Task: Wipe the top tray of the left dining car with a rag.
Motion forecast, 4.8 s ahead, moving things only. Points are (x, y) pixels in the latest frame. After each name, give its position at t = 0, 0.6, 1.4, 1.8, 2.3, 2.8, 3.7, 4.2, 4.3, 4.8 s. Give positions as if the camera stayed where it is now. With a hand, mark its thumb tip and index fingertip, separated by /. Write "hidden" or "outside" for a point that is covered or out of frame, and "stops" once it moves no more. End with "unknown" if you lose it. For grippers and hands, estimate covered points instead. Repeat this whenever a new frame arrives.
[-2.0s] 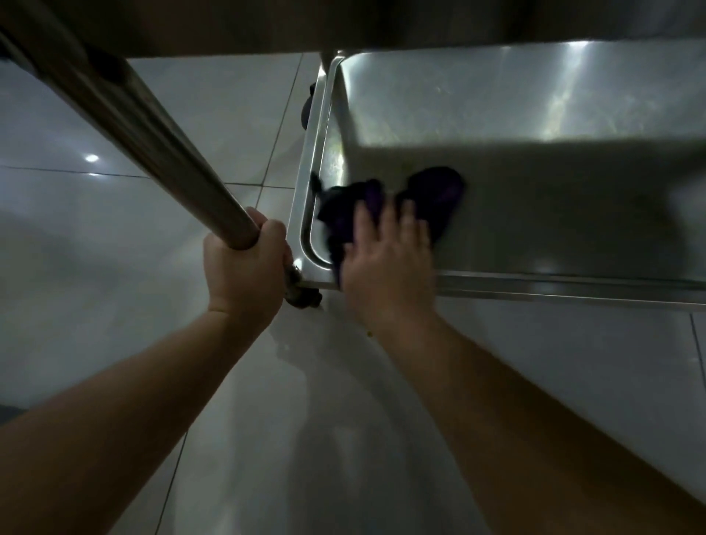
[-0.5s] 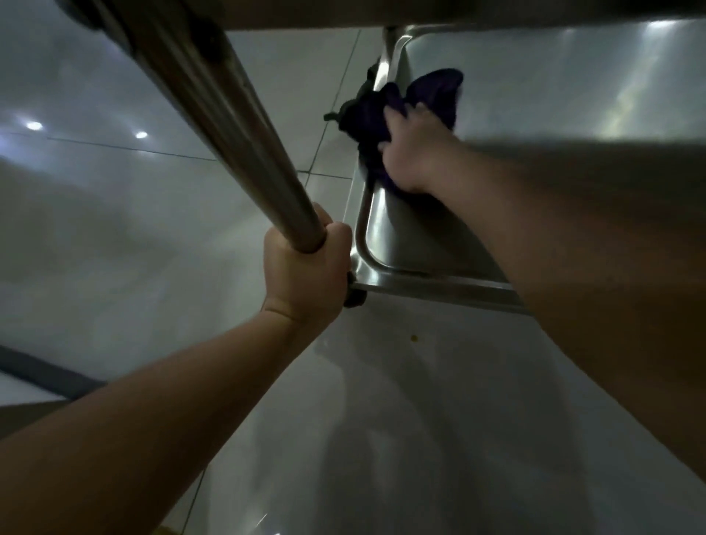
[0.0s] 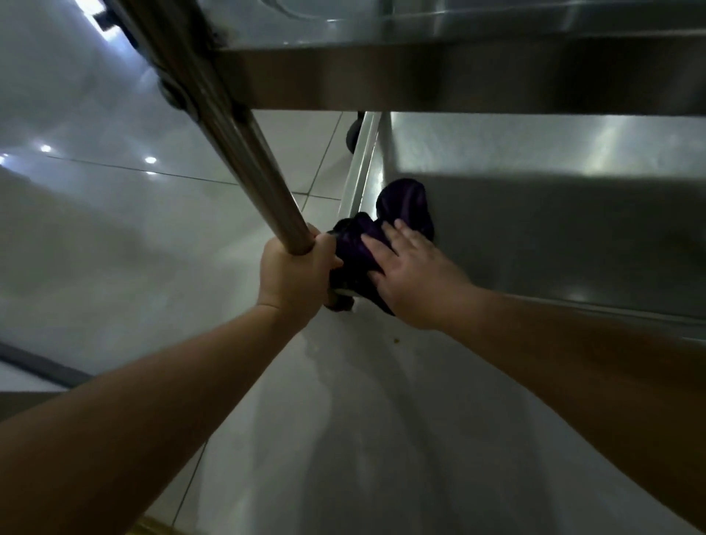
dark purple rag: (377, 237) (560, 245) outside outside outside outside outside outside outside (654, 254)
left hand: (323, 243)/(325, 252) (381, 318)/(362, 326) (586, 260)/(561, 231) (593, 255)/(564, 222) (601, 261)/(568, 221) (602, 268)/(566, 223) (610, 272)/(572, 222) (607, 270)/(574, 222) (609, 269)/(576, 221) (544, 254)/(529, 215)
right hand: (369, 264)/(367, 225) (543, 269)/(542, 236) outside outside outside outside outside outside outside (648, 282)/(642, 249)

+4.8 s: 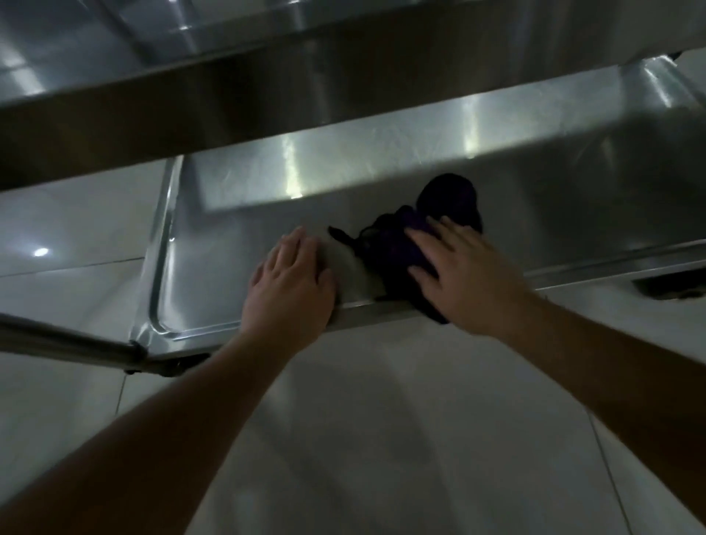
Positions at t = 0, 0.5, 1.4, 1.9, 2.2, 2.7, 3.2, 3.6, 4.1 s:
dark purple rag: (417, 237) (322, 190) (336, 261) (692, 214) (611, 229) (438, 273) (617, 248) (487, 449) hidden
left hand: (328, 265)/(313, 231) (252, 283)/(223, 247) (251, 287)/(225, 248) (251, 286)/(226, 250) (263, 280)/(242, 255) (314, 321)/(304, 284) (339, 335)/(332, 290) (347, 449)/(324, 381) unknown
right hand: (412, 266)/(415, 233) (307, 216)/(315, 182) (333, 297)/(329, 259) (664, 229)/(688, 205) (573, 249)/(603, 246) (434, 302)/(438, 265) (582, 245)/(596, 255) (492, 455)/(500, 437) unknown

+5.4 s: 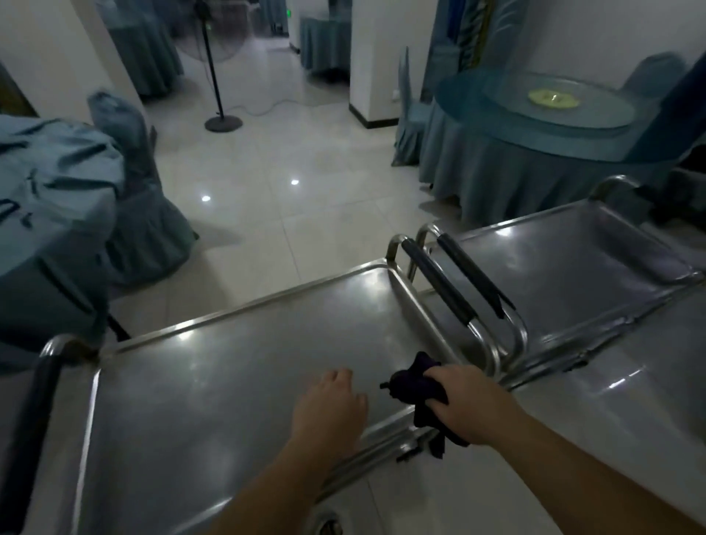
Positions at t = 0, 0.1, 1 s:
dark purple rag: (425, 395) (426, 374) (455, 285)
left hand: (361, 388)/(348, 371) (366, 365)/(354, 350) (427, 314)/(407, 308)
right hand: (426, 396)/(425, 385) (427, 374)/(426, 361) (467, 290)/(449, 274)

